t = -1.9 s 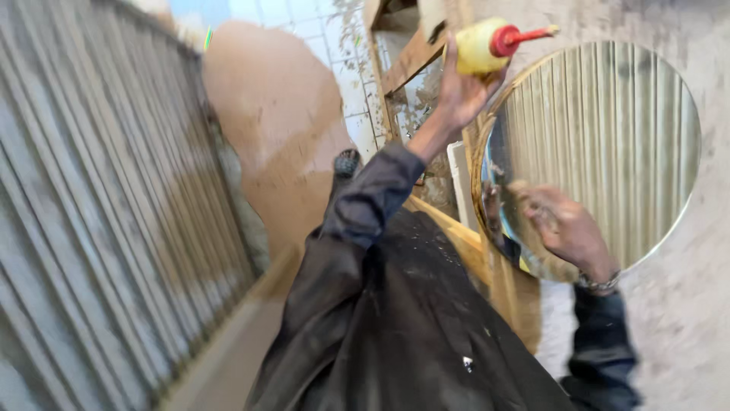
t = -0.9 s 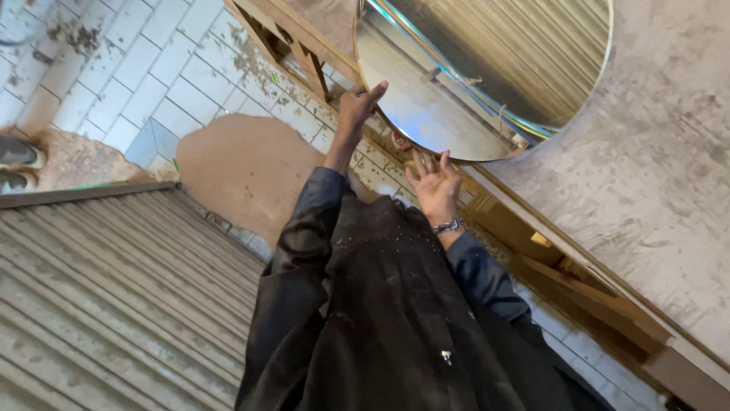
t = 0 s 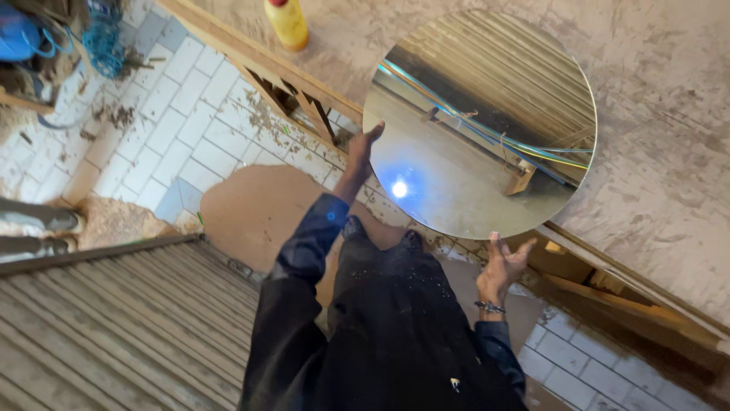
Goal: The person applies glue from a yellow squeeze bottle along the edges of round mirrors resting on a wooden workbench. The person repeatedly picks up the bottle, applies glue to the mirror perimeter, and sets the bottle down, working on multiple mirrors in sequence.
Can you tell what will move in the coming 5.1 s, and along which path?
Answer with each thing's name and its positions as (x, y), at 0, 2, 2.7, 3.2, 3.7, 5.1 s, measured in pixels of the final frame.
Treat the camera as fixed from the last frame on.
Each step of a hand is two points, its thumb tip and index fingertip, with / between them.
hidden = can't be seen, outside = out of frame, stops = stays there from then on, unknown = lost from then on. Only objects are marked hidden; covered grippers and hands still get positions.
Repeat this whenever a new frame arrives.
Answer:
yellow glue bottle with red nozzle: (287, 23) (310, 41) (330, 133) (343, 135) (357, 165) (432, 198)
round mirror with wooden backing: (479, 123) (464, 42) stops
left hand: (380, 120)/(384, 119) (410, 143)/(389, 133) (348, 132)/(309, 129) (344, 142)/(330, 141) (354, 175)/(345, 171) (421, 208)/(420, 192)
right hand: (491, 233)/(533, 235) (298, 34)/outside (392, 91)/(379, 60) (403, 103)/(377, 67) (418, 107)/(380, 90) (473, 127)/(428, 139)

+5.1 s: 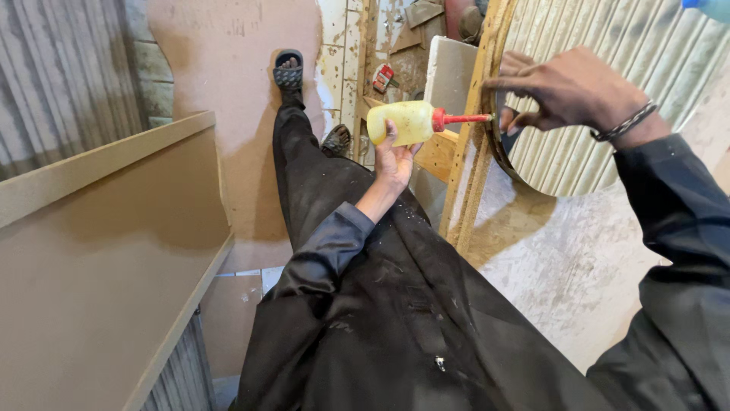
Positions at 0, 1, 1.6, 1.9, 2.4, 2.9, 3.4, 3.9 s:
yellow glue bottle with red nozzle: (404, 122) (379, 88) outside outside outside outside (408, 43) (405, 88)
left hand: (390, 116)/(401, 105) (363, 87)/(379, 69) outside outside outside outside (399, 51)/(389, 25) (390, 89)/(397, 74)
right hand: (519, 126)/(487, 80) (543, 88)/(523, 53) outside (550, 24)/(522, 26) (563, 8)/outside (576, 15)/outside (561, 42)/(517, 3) (557, 58)/(516, 26)

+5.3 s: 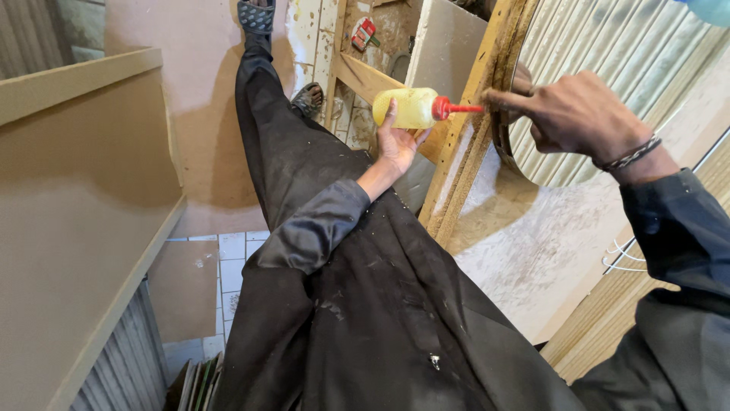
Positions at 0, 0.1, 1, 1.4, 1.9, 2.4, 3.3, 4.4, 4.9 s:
yellow glue bottle with red nozzle: (408, 108) (406, 110) (424, 46) (382, 55) outside outside (574, 260) (572, 242) (572, 242)
round mirror with wooden backing: (610, 63) (610, 63) (610, 63) (610, 63) (610, 63) (610, 63) (610, 63) (603, 7) (612, 6)
left hand: (394, 95)/(409, 91) (389, 94)/(410, 88) (391, 25)/(418, 27) (346, 25)/(384, 33) outside outside outside (470, 67)/(455, 74) outside
right hand: (544, 116)/(491, 93) (544, 133)/(492, 109) outside (523, 68)/(502, 63) (568, 1)/outside (469, 177)/(464, 173) (539, 223)/(568, 275) (626, 104)/(682, 113) (625, 114)/(662, 133)

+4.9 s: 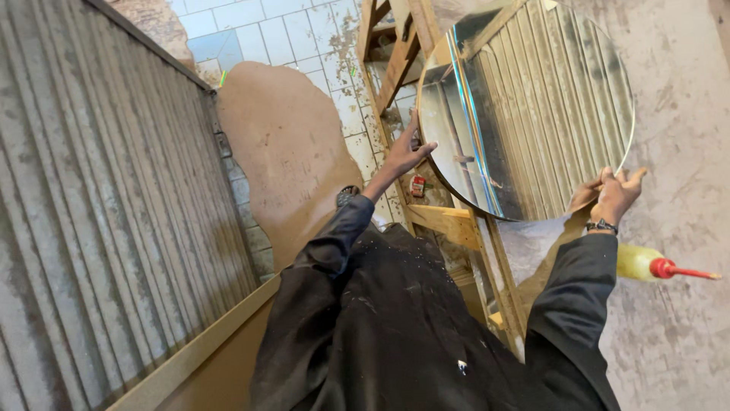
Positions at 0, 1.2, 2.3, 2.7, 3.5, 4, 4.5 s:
yellow glue bottle with red nozzle: (639, 264) (639, 264) (646, 247) (418, 150) (397, 125) (402, 153) (401, 179)
round mirror with wooden backing: (526, 110) (525, 114) (546, 134) (547, 142) stops
left hand: (445, 140)/(417, 96) (451, 74)/(447, 68) (459, 154)/(455, 156) (433, 182)/(399, 135) (409, 144)/(394, 122) (405, 161)/(397, 151) (400, 184)/(396, 176)
right hand: (607, 148)/(665, 139) (606, 261)/(639, 268) (619, 253)/(695, 265) (441, 163)/(446, 134) (480, 148)/(488, 103) (497, 143)/(476, 115) (489, 142)/(463, 114)

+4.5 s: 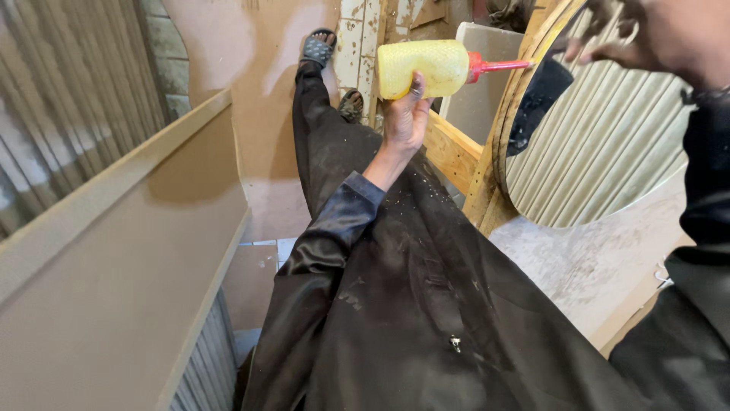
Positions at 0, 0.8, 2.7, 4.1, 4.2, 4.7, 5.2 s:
yellow glue bottle with red nozzle: (425, 69) (417, 135) (469, 78) (487, 27) (474, 33) (436, 61) (416, 103)
left hand: (419, 74)/(415, 54) (409, 130)/(422, 116) (493, 103)/(479, 70) (490, 57)/(479, 20) (473, 62)/(472, 41) (427, 82)/(428, 55) (408, 117)/(403, 93)
right hand: (564, 76)/(563, 12) (547, 125)/(526, 67) unknown

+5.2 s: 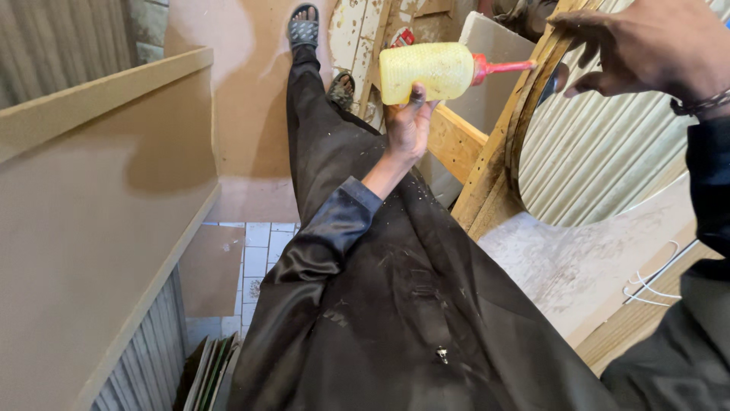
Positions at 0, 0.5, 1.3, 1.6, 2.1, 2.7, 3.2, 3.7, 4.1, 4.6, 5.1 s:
yellow glue bottle with red nozzle: (429, 73) (414, 115) (422, 148) (419, 146) (433, 107) (460, 130) (445, 127) (448, 124) (453, 127) (435, 93) (447, 68)
left hand: (419, 87)/(414, 61) (403, 121)/(405, 102) (409, 145)/(425, 136) (408, 143)/(419, 133) (452, 145)/(417, 91) (469, 157)/(431, 108) (442, 145)/(429, 109) (439, 133)/(438, 109) (444, 132)/(454, 110) (448, 126)/(418, 77) (454, 86)/(442, 45)
right hand: (578, 96)/(574, 27) (570, 128)/(531, 77) (562, 152)/(514, 127) (565, 177)/(524, 156) (581, 93)/(555, 62) (571, 113)/(569, 92) (588, 103)/(557, 70) (591, 102)/(561, 75) (593, 110)/(548, 82) (587, 114)/(569, 69) (570, 54)/(586, 39)

